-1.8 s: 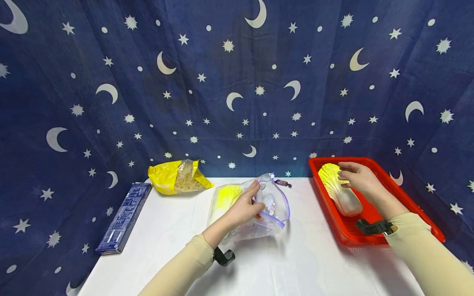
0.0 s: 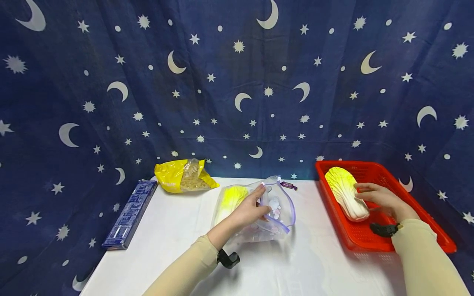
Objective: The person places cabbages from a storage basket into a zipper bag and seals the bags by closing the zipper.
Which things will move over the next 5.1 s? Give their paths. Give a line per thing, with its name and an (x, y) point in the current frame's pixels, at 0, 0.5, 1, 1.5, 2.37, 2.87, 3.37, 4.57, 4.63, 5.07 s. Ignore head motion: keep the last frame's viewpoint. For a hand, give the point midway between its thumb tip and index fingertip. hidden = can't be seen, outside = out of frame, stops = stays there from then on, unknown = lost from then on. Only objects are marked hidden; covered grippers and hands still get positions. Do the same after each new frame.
right hand: (359, 192) (353, 195) (352, 194) (353, 195) (349, 197) (349, 195) unknown

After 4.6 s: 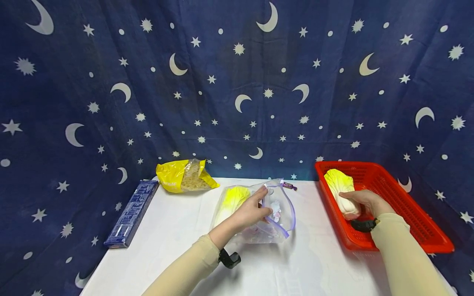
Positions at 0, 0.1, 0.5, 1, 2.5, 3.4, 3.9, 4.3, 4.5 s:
yellow-white napa cabbage: (343, 193) (343, 193) (343, 193) hidden (318, 177) (307, 187) (302, 189) (297, 194) (294, 194)

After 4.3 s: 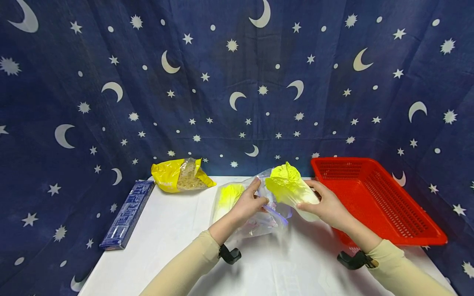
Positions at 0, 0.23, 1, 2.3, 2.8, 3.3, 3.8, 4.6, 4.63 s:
yellow-white napa cabbage: (293, 191) (290, 191) (287, 198) (283, 201) (281, 203) (282, 202) (284, 203) (284, 210) (284, 210)
right hand: (301, 194) (300, 198) (296, 207) (293, 207) (291, 209) (288, 205) (283, 199) (287, 209) (287, 210)

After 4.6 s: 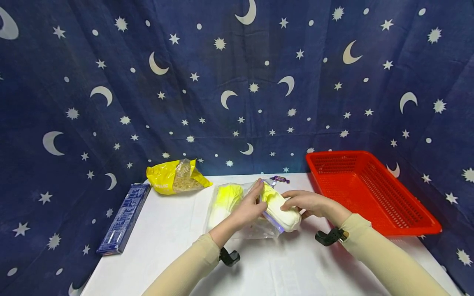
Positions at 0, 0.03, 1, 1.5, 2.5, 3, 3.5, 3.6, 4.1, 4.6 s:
clear zipper bag with purple seal: (245, 211) (245, 211) (247, 210) (248, 208) (249, 207) (249, 207) (246, 205) (244, 204) (240, 198) (240, 194)
yellow-white napa cabbage: (279, 207) (279, 207) (276, 201) (274, 200) (270, 201) (268, 202) (260, 195) (256, 192) (247, 184) (245, 179)
left hand: (266, 193) (266, 194) (267, 196) (267, 197) (268, 199) (263, 193) (251, 186) (248, 183) (233, 174) (227, 169)
right hand: (282, 206) (282, 207) (282, 198) (277, 202) (274, 204) (287, 200) (281, 196) (280, 192) (270, 178) (267, 169)

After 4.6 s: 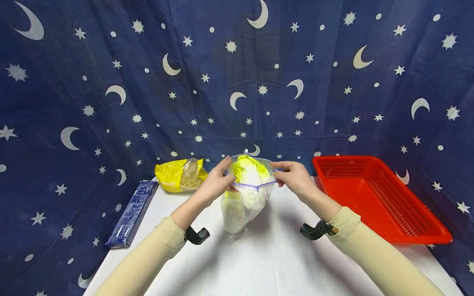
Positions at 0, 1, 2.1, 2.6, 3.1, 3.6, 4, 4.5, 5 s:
clear zipper bag with purple seal: (247, 194) (253, 194) (254, 191) (253, 191) (252, 191) (253, 191) (253, 191) (254, 190) (260, 186)
yellow-white napa cabbage: (252, 179) (254, 183) (255, 186) (254, 187) (254, 186) (254, 186) (253, 186) (255, 187) (260, 186)
yellow-white napa cabbage: (235, 210) (255, 215) (256, 213) (255, 213) (255, 212) (255, 212) (255, 212) (256, 212) (256, 206)
left hand: (234, 169) (236, 161) (241, 164) (240, 161) (235, 156) (236, 158) (233, 148) (241, 146) (231, 153)
right hand: (274, 171) (272, 158) (266, 163) (266, 161) (268, 173) (265, 184) (268, 190) (271, 193) (292, 175)

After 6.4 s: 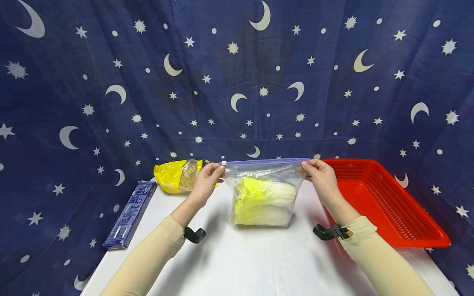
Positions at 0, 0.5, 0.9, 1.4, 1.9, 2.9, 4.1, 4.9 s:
right hand: (304, 164) (286, 148) (235, 163) (227, 167) (228, 169) (234, 170) (243, 168) (247, 168)

